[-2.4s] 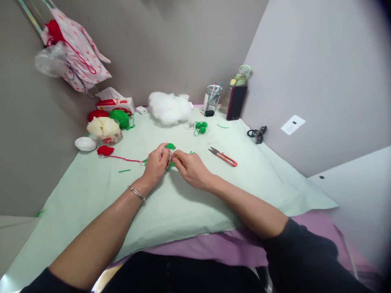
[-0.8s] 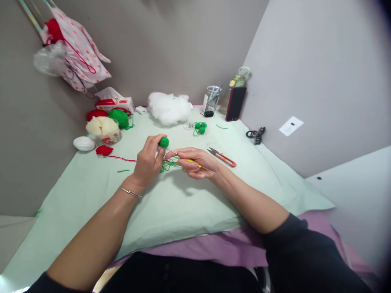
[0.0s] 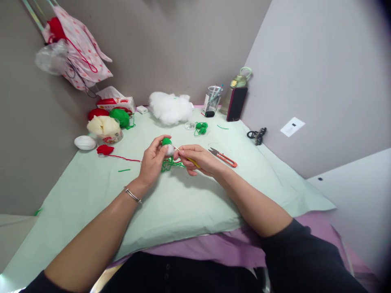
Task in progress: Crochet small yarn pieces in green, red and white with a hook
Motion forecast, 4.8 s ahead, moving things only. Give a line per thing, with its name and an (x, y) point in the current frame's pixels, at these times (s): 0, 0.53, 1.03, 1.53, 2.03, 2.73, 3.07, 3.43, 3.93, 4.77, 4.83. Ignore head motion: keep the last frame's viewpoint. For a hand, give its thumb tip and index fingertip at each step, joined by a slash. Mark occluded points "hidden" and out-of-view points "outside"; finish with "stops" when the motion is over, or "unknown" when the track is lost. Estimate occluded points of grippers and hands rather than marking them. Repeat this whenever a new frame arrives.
green crochet piece with white stuffing: (167, 146) (169, 147) (166, 148) (143, 135) (168, 148) (171, 147) (174, 149) (177, 149) (171, 149) stops
yellow-handled crochet hook: (192, 161) (191, 162) (187, 175) (183, 193) hidden hidden hidden hidden (202, 148) stops
left hand: (169, 145)/(171, 138) (171, 146)/(172, 142) (166, 148)/(170, 145) (145, 135)/(147, 127) (167, 146)/(173, 144) (170, 147)/(172, 142) (173, 149)/(176, 144) (178, 149)/(178, 144) (173, 151)/(172, 147) stops
right hand: (176, 152)/(176, 160) (176, 152)/(175, 159) (170, 158)/(172, 166) (168, 190)/(159, 201) (181, 149)/(178, 147) (177, 145)/(182, 149) (174, 149)/(183, 157) (179, 149)/(185, 156) (176, 156)/(178, 160) stops

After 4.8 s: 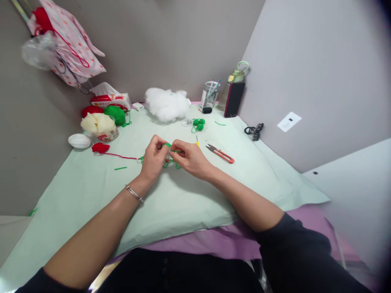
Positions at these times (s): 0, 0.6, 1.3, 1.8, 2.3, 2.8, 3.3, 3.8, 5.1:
right hand: (171, 153)/(174, 156) (172, 149)/(177, 155) (173, 153)/(175, 156) (174, 144)/(182, 150) (170, 150)/(176, 156) (169, 145)/(178, 155) (173, 147)/(178, 154) (169, 149)/(172, 156) (170, 153)/(175, 159)

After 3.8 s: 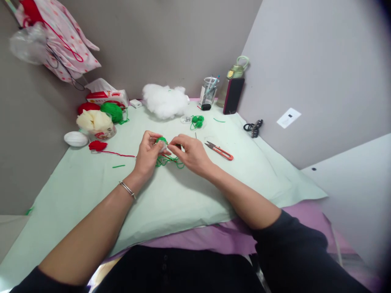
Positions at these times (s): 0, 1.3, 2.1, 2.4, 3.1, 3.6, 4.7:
green crochet piece with white stuffing: (162, 144) (167, 146) (167, 147) (172, 140) (164, 144) stops
left hand: (168, 143)/(162, 139) (172, 145)/(165, 141) (172, 147)/(167, 142) (172, 143)/(172, 135) (171, 145)/(164, 139) stops
right hand: (169, 147)/(171, 153) (170, 150)/(175, 156) (171, 151)/(175, 157) (174, 138)/(179, 147) (167, 144)/(173, 156) (171, 144)/(177, 153) (171, 147)/(174, 154)

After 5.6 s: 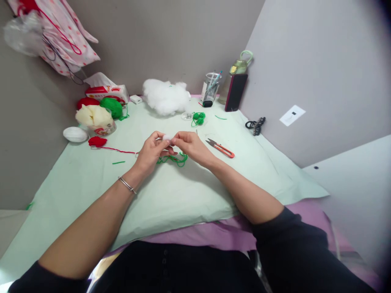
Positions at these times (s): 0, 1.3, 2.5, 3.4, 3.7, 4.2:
yellow-handled crochet hook: (197, 138) (197, 138) (197, 138) (196, 139) (190, 145) (184, 153)
left hand: (174, 140)/(167, 140) (169, 143)/(160, 136) (172, 141)/(167, 135) (172, 139)/(166, 131) stops
right hand: (171, 140)/(173, 148) (165, 142)/(170, 152) (167, 136)/(171, 151) (196, 140)/(193, 138) (184, 137)/(184, 143) (171, 146)/(168, 149)

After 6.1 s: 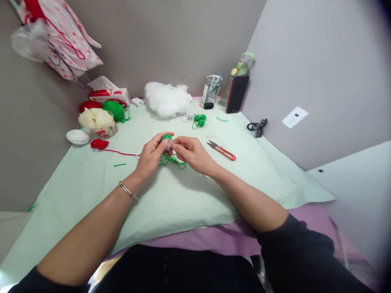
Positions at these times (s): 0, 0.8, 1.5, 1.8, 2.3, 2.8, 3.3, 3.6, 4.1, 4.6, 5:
green crochet piece with white stuffing: (167, 141) (168, 142) (164, 140) (166, 144) (161, 136) (164, 139) (167, 140) (168, 143) (154, 133) (163, 138) (167, 141)
yellow-handled crochet hook: hidden hidden (194, 155) (193, 158) (186, 178) (186, 156) (188, 154) (188, 159) (187, 169) (188, 158) (187, 157)
left hand: (171, 140)/(175, 137) (170, 140)/(176, 137) (166, 141)/(169, 139) (166, 141)/(170, 144) (162, 137)/(166, 132) (165, 137)/(170, 137) (168, 138)/(169, 136) (169, 141)/(170, 144) (157, 133)/(159, 132) (168, 139)/(166, 134) (170, 142)/(170, 134)
right hand: (171, 146)/(175, 154) (172, 149)/(172, 157) (175, 146)/(173, 152) (174, 149)/(172, 156) (168, 173)/(163, 186) (171, 145)/(169, 153) (172, 143)/(171, 149) (171, 149)/(172, 158) (162, 164)/(160, 175) (176, 139)/(174, 148) (174, 148)/(173, 155)

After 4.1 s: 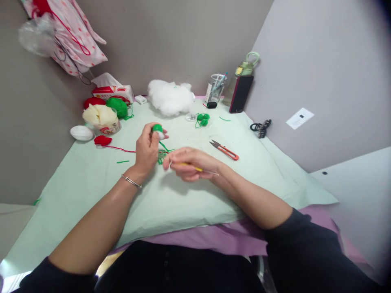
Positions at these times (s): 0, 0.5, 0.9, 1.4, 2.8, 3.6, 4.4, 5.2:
green crochet piece with white stuffing: (158, 131) (167, 136) (171, 139) (172, 141) (176, 137) (174, 138) (171, 141) (169, 142)
yellow-handled crochet hook: (192, 167) (193, 156) (192, 155) hidden (201, 147) stops
left hand: (162, 131)/(163, 130) (173, 138)/(170, 132) (175, 141)/(175, 133) (175, 140)/(176, 139) (175, 137)/(180, 134) (175, 140)/(174, 131) (174, 142)/(171, 137) (174, 143)/(168, 139)
right hand: (167, 162)/(164, 173) (181, 137)/(179, 146) (178, 146)/(177, 153) (177, 145)/(177, 154) (168, 152)/(169, 153) (174, 139)/(177, 149) (173, 148)/(178, 152) (174, 146)/(176, 152)

